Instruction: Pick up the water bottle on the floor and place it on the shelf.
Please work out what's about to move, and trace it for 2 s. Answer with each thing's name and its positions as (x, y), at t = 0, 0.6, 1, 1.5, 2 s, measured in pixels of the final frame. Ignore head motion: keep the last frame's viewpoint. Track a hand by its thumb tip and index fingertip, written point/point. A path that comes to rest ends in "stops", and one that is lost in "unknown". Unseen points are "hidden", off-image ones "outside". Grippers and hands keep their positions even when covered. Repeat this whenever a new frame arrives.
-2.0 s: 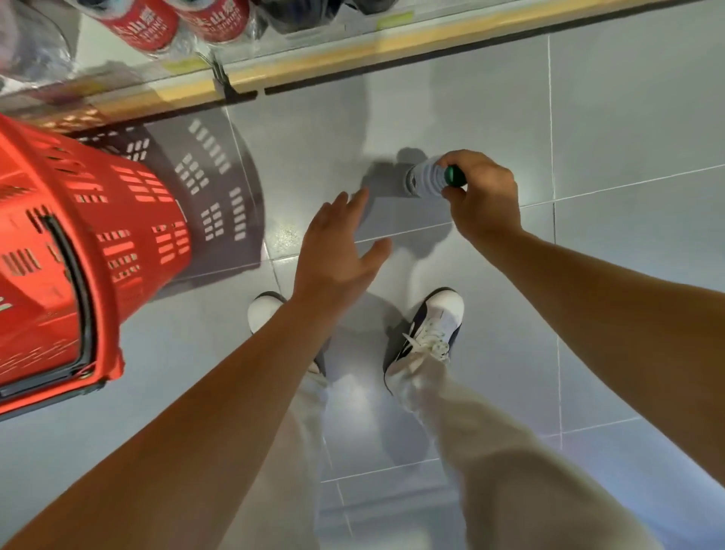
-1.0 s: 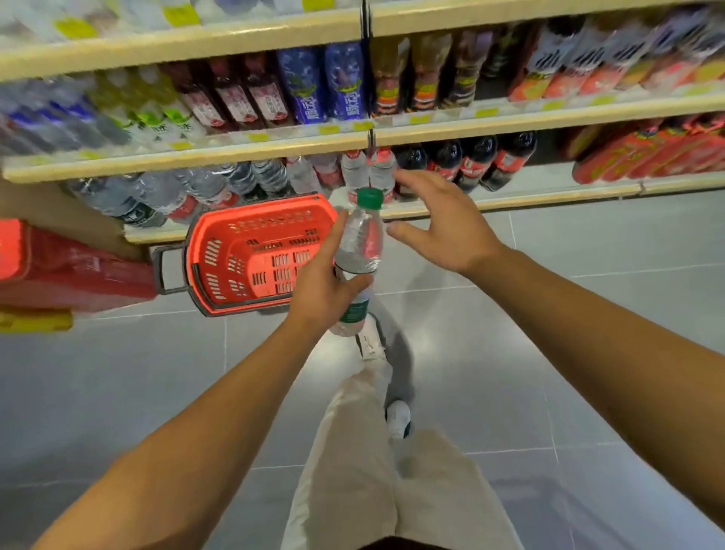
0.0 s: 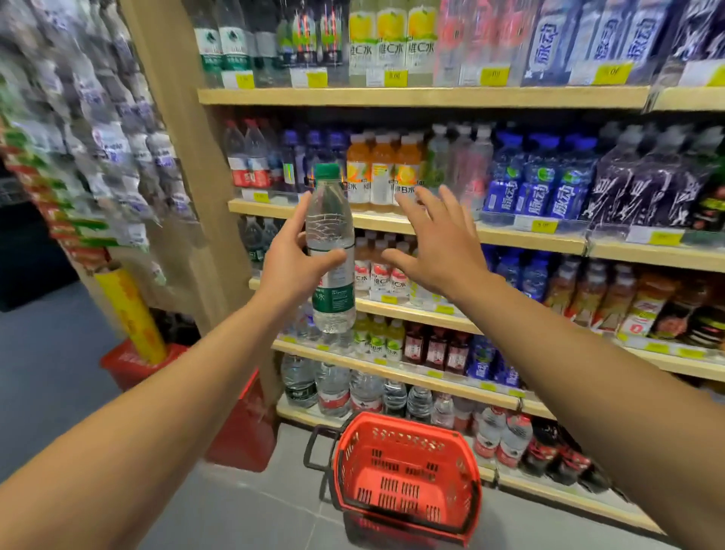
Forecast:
clear water bottle with green cap: (331, 249) (242, 72) (237, 15) (241, 1) (254, 31)
left hand: (344, 257)/(314, 194) (255, 77)/(215, 11) (248, 24)/outside (253, 14)/outside (264, 28)/outside
right hand: (382, 247)/(400, 190) (288, 101)/(301, 42) (291, 70)/(300, 19) (289, 77)/(296, 34) (279, 66)/(293, 35)

